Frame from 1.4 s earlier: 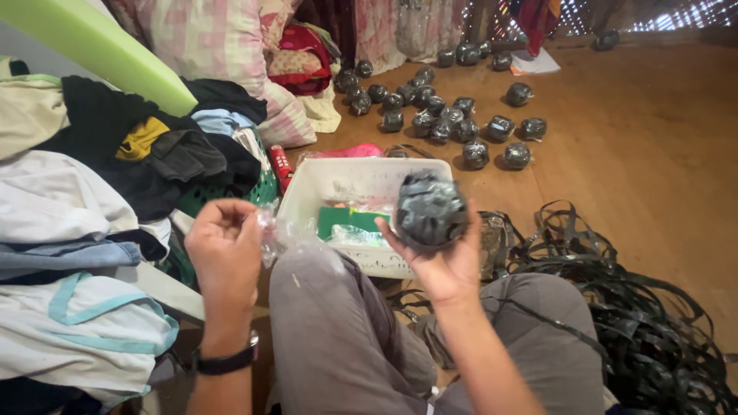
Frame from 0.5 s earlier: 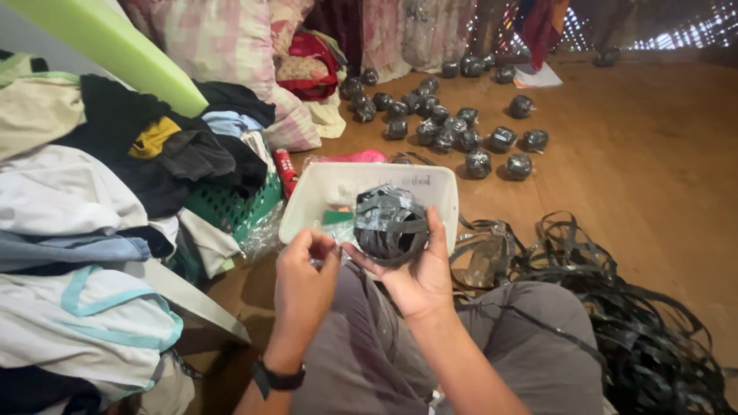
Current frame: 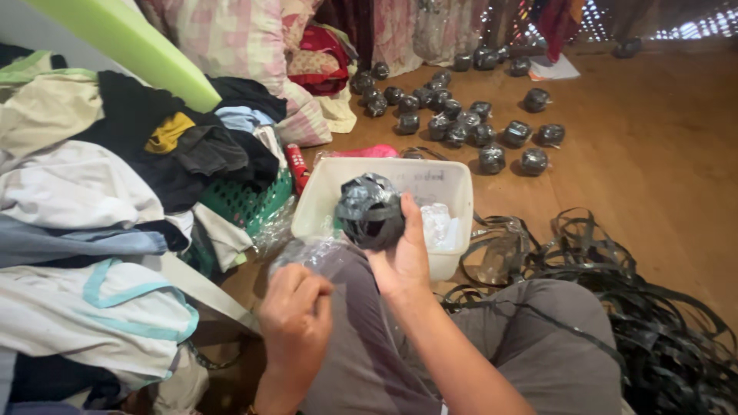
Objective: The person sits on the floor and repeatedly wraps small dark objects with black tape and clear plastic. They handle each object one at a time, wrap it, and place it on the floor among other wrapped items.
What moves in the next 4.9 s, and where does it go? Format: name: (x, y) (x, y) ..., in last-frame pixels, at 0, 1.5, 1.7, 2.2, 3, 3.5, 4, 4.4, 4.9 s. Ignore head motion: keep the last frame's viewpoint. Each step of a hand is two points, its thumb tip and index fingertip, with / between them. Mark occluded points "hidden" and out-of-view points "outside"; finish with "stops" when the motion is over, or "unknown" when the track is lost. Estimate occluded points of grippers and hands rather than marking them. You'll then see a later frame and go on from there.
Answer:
ball of wound black strip: (370, 212) (330, 265) (330, 269) (346, 255) (340, 250) (333, 271) (335, 265) (326, 262) (334, 271)
small clear plastic bag: (306, 256) (306, 255) (309, 251) (312, 253) (315, 273) (317, 285) (315, 280) (322, 277) (329, 270)
left hand: (326, 289)/(325, 287) (317, 275)/(306, 248) (322, 269)/(302, 254) (312, 260)/(300, 258) (312, 259)/(291, 255) (313, 244)/(288, 228) (319, 230)/(305, 213) (304, 242)/(290, 225) (323, 196)/(306, 178)
right hand: (410, 199)/(387, 190) (322, 295)/(322, 269) (312, 310)/(319, 263) (338, 288)/(347, 235) (335, 277)/(327, 255) (345, 315)/(326, 279) (337, 288)/(330, 258) (319, 290)/(322, 260) (330, 259)/(336, 249)

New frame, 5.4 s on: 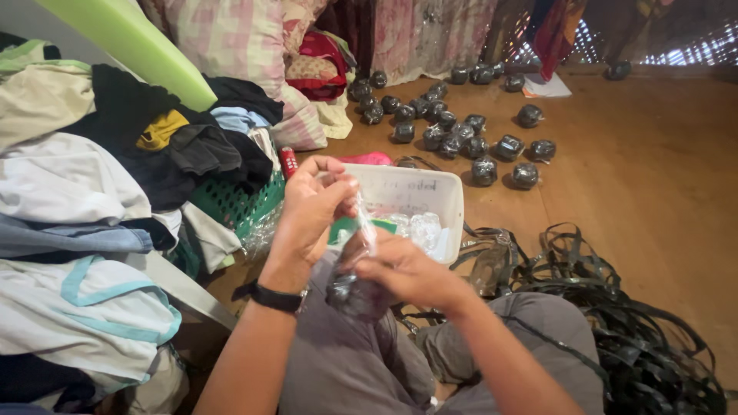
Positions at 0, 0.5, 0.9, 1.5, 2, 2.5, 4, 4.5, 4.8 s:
ball of wound black strip: (355, 288) (392, 268) (404, 283) (446, 249) (442, 248) (442, 285) (471, 331) (494, 330) (491, 197)
small clear plastic bag: (355, 267) (391, 256) (405, 267) (453, 234) (449, 237) (453, 272) (475, 316) (493, 316) (489, 208)
left hand: (353, 182)/(344, 168) (383, 177)/(393, 186) (417, 175)/(422, 185) (456, 234)/(438, 169) (460, 272)/(441, 230) (452, 313)/(449, 266) (443, 256)/(437, 261) (446, 262)/(441, 262) (436, 259)/(434, 263)
right hand: (355, 269)/(351, 273) (381, 284)/(379, 241) (413, 270)/(395, 263) (453, 211)/(439, 219) (455, 209)/(473, 212) (507, 270)/(496, 238) (518, 241)/(519, 251) (541, 274)/(542, 282) (549, 262)/(538, 263)

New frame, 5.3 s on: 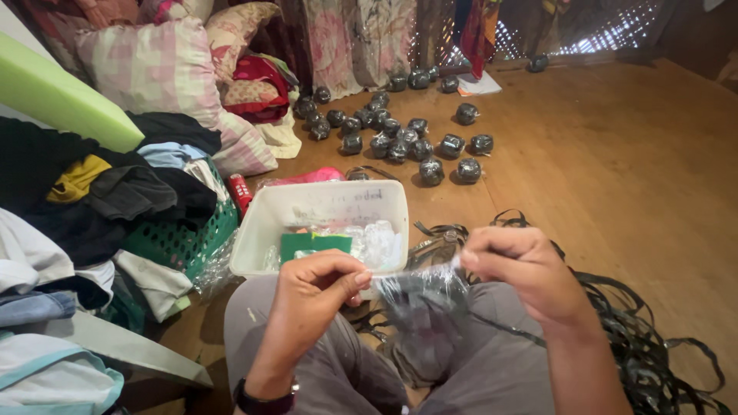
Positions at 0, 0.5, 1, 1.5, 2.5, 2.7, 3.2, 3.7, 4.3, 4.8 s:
ball of wound black strip: (427, 323) (403, 253) (397, 219) (405, 227) (379, 233) (372, 249) (382, 320) (374, 326) (351, 288) (306, 258)
small clear plastic bag: (424, 311) (403, 253) (398, 222) (405, 229) (379, 236) (372, 252) (382, 318) (375, 321) (351, 280) (307, 260)
left hand: (367, 279)/(367, 281) (368, 260)/(366, 268) (366, 257)/(365, 262) (365, 263)/(362, 269) (350, 255)/(352, 257) (366, 257)/(369, 257) (380, 297)/(382, 298) (375, 290)/(374, 281) (334, 268)/(334, 260) (305, 284)/(305, 290)
right hand: (475, 261)/(468, 267) (450, 244)/(443, 250) (455, 247)/(451, 251) (452, 253)/(444, 254) (415, 277)/(410, 275) (403, 305)/(395, 300) (388, 292)/(395, 291) (390, 269)/(391, 272) (362, 260)/(362, 251) (311, 303)/(312, 284)

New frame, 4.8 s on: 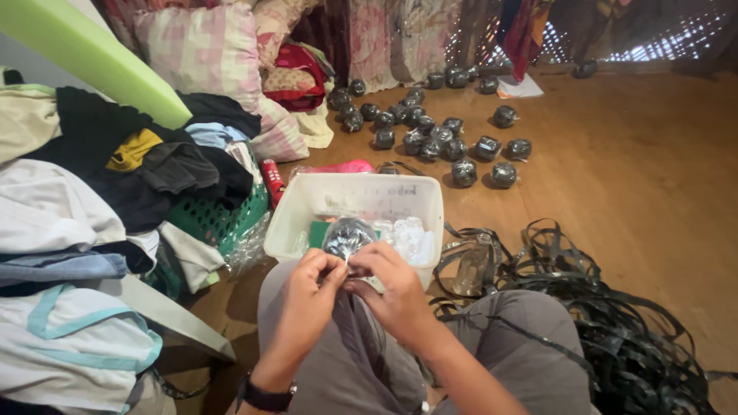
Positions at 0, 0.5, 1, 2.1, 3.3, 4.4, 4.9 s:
ball of wound black strip: (349, 241) (345, 257) (343, 258) (387, 304) (394, 295) (402, 259) (465, 213)
small clear plastic bag: (349, 243) (345, 259) (343, 260) (387, 300) (394, 291) (405, 257) (467, 211)
left hand: (345, 267)/(344, 273) (337, 280)/(339, 287) (336, 289)/(346, 298) (386, 271)/(386, 262) (398, 260)/(398, 260) (424, 287)/(398, 205) (378, 192)/(376, 188)
right hand: (352, 285)/(356, 266) (352, 286)/(358, 286) (360, 274)/(366, 272) (393, 269)/(399, 260) (409, 262)/(411, 255) (449, 249)/(451, 256) (494, 188)/(496, 196)

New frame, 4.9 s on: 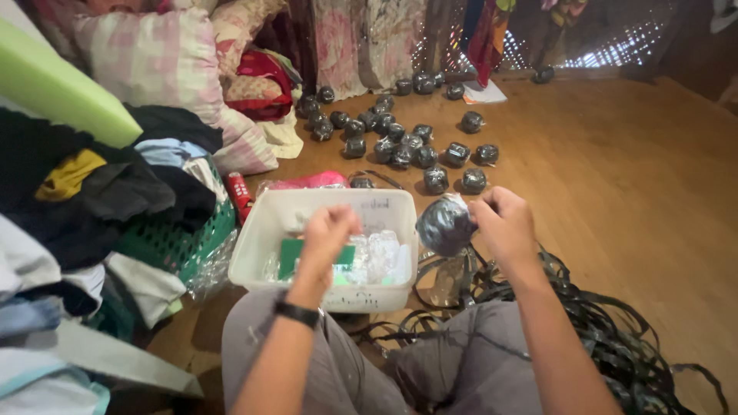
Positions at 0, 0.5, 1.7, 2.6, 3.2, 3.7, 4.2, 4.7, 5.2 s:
ball of wound black strip: (445, 226) (415, 152) (416, 172) stops
small clear plastic bag: (447, 224) (415, 152) (416, 172) stops
clear glass bottle: (447, 277) (447, 277) (447, 277) (462, 269) (524, 255) (420, 297) (419, 308) (388, 267) (379, 275)
long black plastic strip: (502, 346) (502, 346) (568, 241) (546, 246) (602, 206) (487, 201) (469, 270) (455, 278) (438, 257)
left hand: (353, 212)/(351, 207) (370, 240)/(370, 235) (439, 262)/(436, 278) (470, 248)/(464, 240) (474, 271)/(469, 253) (448, 261)/(442, 247) (439, 260)/(450, 265) (441, 261)/(419, 237) (441, 284)/(419, 252)
right hand: (474, 203)/(476, 212) (474, 159)/(469, 159) unknown

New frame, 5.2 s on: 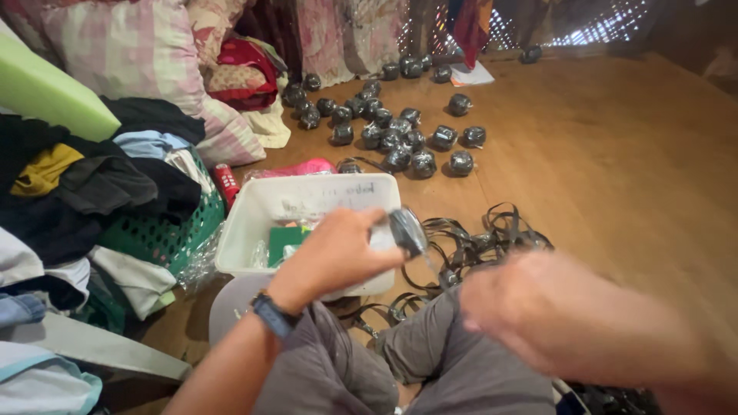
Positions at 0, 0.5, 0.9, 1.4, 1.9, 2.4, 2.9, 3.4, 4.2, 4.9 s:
clear glass bottle: (352, 254) (343, 279) (347, 258) (347, 211) (357, 243) (359, 268) (362, 268) (376, 296) (349, 239) (376, 293)
long black plastic strip: (409, 235) (394, 265) (402, 235) (387, 192) (397, 236) (403, 260) (403, 262) (419, 297) (386, 229) (421, 292)
left hand: (407, 258)/(389, 229) (384, 298)/(369, 256) (358, 287)/(355, 220) (360, 241)/(348, 211) (370, 274)/(353, 231) (366, 302)/(360, 248) (372, 299)/(365, 254) (379, 335)/(377, 281) (367, 280)/(352, 223) (368, 334)/(384, 267)
right hand: (478, 314)/(488, 306) (401, 297)/(398, 248) (398, 268)/(398, 211) (399, 297)/(403, 305) (416, 318)/(426, 305) (457, 262)/(469, 263) (449, 264)/(453, 257) (430, 265)/(430, 262) (450, 337)/(451, 330) (447, 278)/(440, 281)

